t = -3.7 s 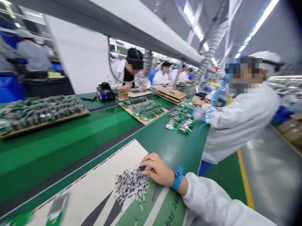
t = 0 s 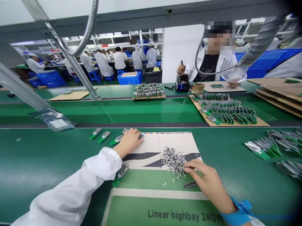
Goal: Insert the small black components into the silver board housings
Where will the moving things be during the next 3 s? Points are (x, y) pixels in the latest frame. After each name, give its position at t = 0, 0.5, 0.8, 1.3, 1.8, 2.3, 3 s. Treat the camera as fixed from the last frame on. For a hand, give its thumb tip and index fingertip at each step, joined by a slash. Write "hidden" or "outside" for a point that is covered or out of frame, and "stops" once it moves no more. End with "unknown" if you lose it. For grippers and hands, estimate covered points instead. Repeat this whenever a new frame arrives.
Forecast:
green circuit board with silver housing: (141, 136) (134, 146) (150, 182) (172, 190) (173, 197) stops
small black component on white strip: hidden (187, 163) (186, 172) (181, 178) (172, 184) stops
left hand: (142, 139)/(141, 136) (140, 151)/(139, 140) (153, 186)/(155, 175) (174, 200)/(175, 188) (176, 213)/(176, 198) stops
right hand: (186, 167)/(183, 168) (189, 167)/(187, 166) (190, 175)/(189, 171) (189, 185)/(184, 181) (183, 189)/(174, 188) (183, 186)/(181, 194) (183, 187)/(180, 195)

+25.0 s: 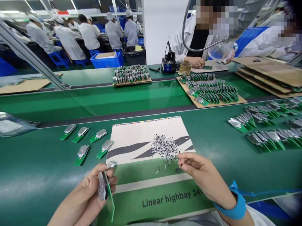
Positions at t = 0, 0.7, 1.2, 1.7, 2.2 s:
green circuit board with silver housing: (105, 190) (158, 188) (167, 192) stops
small black component on white strip: (179, 161) (179, 178) (170, 185) (165, 187) (166, 185)
left hand: (99, 178)/(103, 166) (162, 186)/(157, 168) (173, 210)/(169, 189) (174, 209)/(173, 192) (175, 209)/(174, 192)
right hand: (182, 163)/(176, 158) (182, 180)/(180, 182) (181, 188)/(171, 193) (174, 189)/(162, 186) (175, 185)/(166, 186)

